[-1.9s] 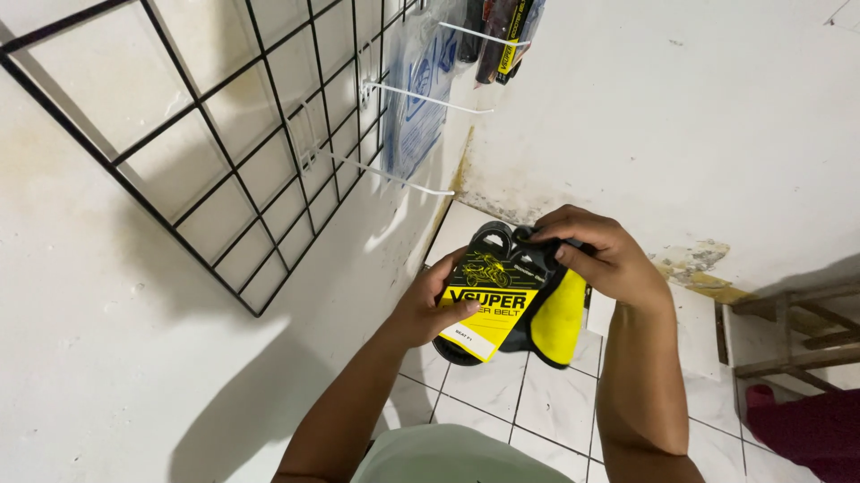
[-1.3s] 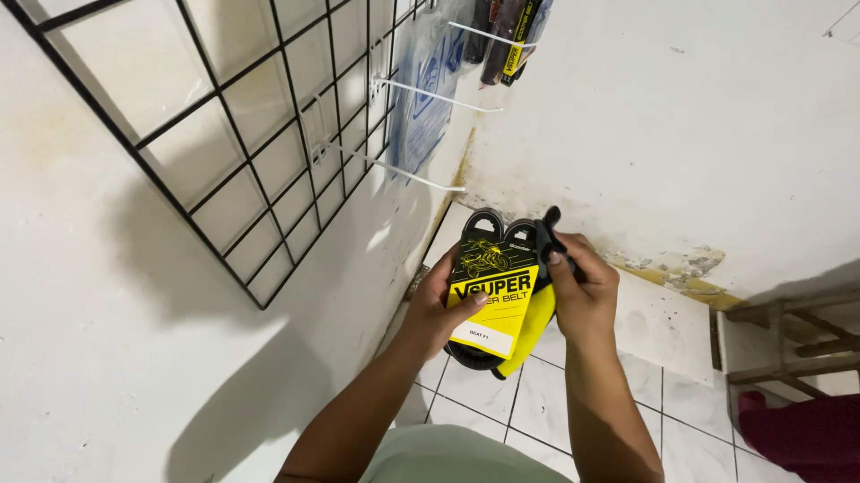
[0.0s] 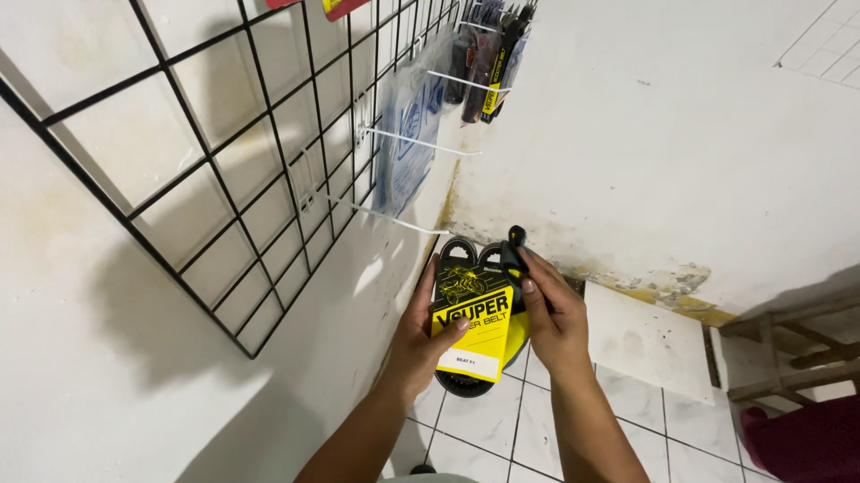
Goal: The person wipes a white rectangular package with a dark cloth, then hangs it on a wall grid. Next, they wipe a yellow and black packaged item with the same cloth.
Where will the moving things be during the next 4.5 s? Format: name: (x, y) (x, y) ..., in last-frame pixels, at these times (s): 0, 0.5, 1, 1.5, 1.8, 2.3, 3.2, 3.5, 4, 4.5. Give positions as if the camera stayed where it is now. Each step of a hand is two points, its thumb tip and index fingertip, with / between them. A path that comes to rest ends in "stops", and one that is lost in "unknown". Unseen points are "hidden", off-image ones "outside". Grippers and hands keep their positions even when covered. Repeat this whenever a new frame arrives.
yellow and black scooter belt package: (472, 317) (465, 257) (492, 248) (470, 308) (482, 304) (478, 300) (474, 308) (476, 306) (473, 305) (469, 313)
dark gray and yellow cloth: (517, 306) (477, 362) (503, 334) (532, 345) (518, 337) (518, 333) (516, 333) (510, 340) (516, 324) (518, 340)
left hand: (465, 328)/(434, 265) (461, 266)/(413, 214) (485, 283)/(419, 222) (476, 332)/(468, 305) (482, 320)/(471, 300) (481, 314)/(468, 298) (480, 321)/(469, 305) (474, 309)/(465, 297) (479, 321)/(467, 308) (476, 332)/(468, 310)
right hand: (525, 280)/(516, 251) (512, 320)/(510, 291) (528, 295)/(556, 264) (531, 321)/(502, 304) (535, 302)/(526, 288) (536, 304)/(532, 284) (530, 303)/(511, 284) (532, 305)/(521, 280) (533, 301)/(511, 278) (523, 312)/(490, 292)

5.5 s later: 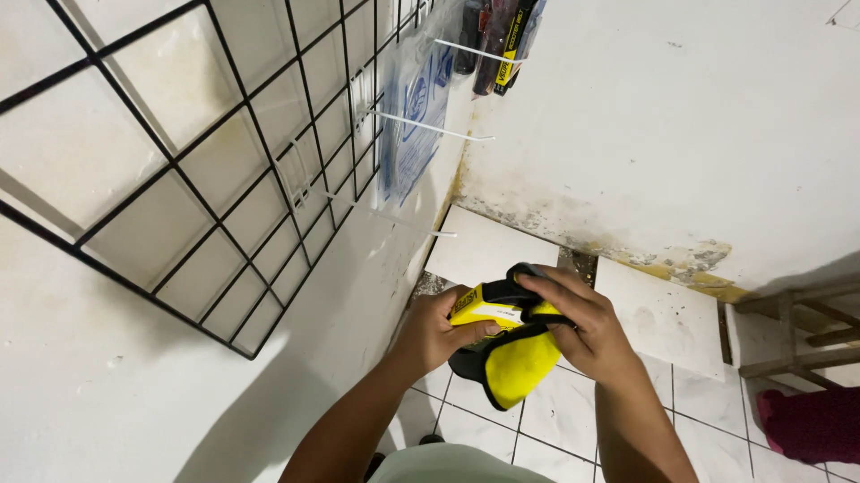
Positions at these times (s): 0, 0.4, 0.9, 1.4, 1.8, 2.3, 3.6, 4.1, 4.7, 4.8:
yellow and black scooter belt package: (488, 310) (483, 309) (494, 303) (499, 292) (486, 298) (485, 305) (475, 304) (472, 295) (471, 301) (470, 303)
dark gray and yellow cloth: (517, 353) (513, 348) (514, 343) (546, 306) (518, 320) (519, 328) (509, 327) stops
left hand: (495, 328)/(484, 312) (490, 319)/(479, 307) (494, 321)/(489, 290) (492, 328)/(485, 269) (483, 331)/(475, 273) (488, 338)/(478, 280) (476, 331)/(475, 278) (467, 324)/(459, 273) (471, 330)/(465, 280) (471, 331)/(470, 284)
right hand: (546, 312)/(525, 282) (536, 313)/(532, 275) (539, 307)/(543, 268) (570, 274)/(572, 242) (526, 285)/(515, 250) (529, 289)/(518, 255) (512, 287)/(491, 261) (533, 291)/(507, 248) (516, 294)/(492, 266) (511, 289)/(494, 263)

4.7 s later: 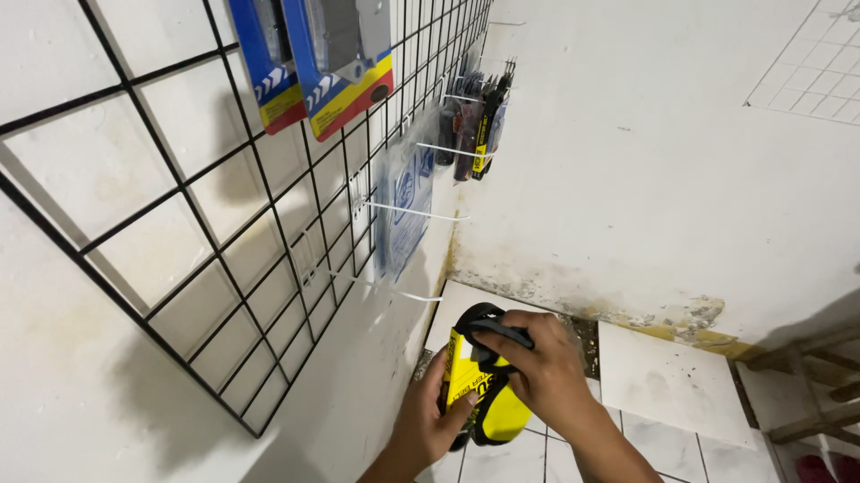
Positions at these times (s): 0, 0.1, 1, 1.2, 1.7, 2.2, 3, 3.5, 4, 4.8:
yellow and black scooter belt package: (468, 372) (467, 374) (462, 395) (471, 411) (477, 388) (483, 336) (487, 342) (483, 346) (476, 366) (478, 363)
dark gray and yellow cloth: (503, 396) (502, 398) (537, 372) (521, 357) (521, 395) (524, 360) (524, 374) (525, 386) (517, 396) (524, 408)
left hand: (470, 400)/(460, 352) (470, 402)/(465, 355) (443, 410)/(458, 357) (437, 420)/(471, 385) (424, 354)/(464, 344) (479, 365)/(474, 332) (485, 370)/(475, 336) (481, 370)/(470, 339) (479, 391)/(472, 358) (477, 400)/(474, 367)
right hand: (508, 361)/(481, 335) (503, 357)/(483, 332) (553, 333)/(540, 302) (517, 360)/(502, 325) (511, 332)/(497, 321) (544, 304)/(535, 275) (537, 308)/(512, 291) (542, 327)/(534, 302) (524, 342)/(493, 339) (539, 351)/(512, 319)

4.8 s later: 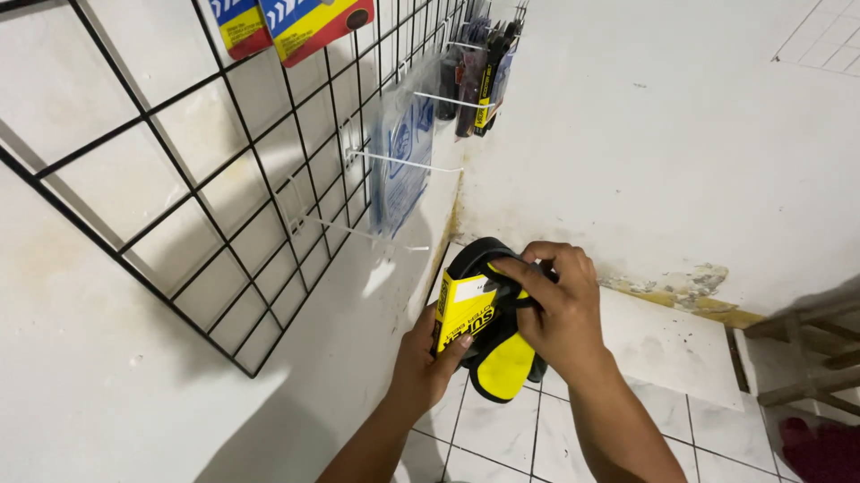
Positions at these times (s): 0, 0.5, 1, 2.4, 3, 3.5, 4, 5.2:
yellow and black scooter belt package: (468, 309) (464, 308) (446, 293) (484, 326) (466, 328) (467, 323) (467, 323) (478, 313)
dark gray and yellow cloth: (508, 349) (497, 354) (489, 373) (558, 334) (503, 330) (508, 315) (511, 307) (533, 331)
left hand: (465, 344)/(464, 312) (461, 339)/(456, 309) (448, 325)/(439, 300) (463, 361)/(469, 307) (463, 347)/(450, 305) (464, 346)/(457, 308) (460, 348)/(454, 307) (468, 339)/(457, 299)
right hand: (527, 296)/(501, 263) (524, 310)/(501, 262) (506, 325)/(485, 292) (581, 271)/(580, 258) (505, 309)/(470, 277) (520, 314)/(481, 262) (506, 303)/(497, 270) (544, 292)/(544, 257)

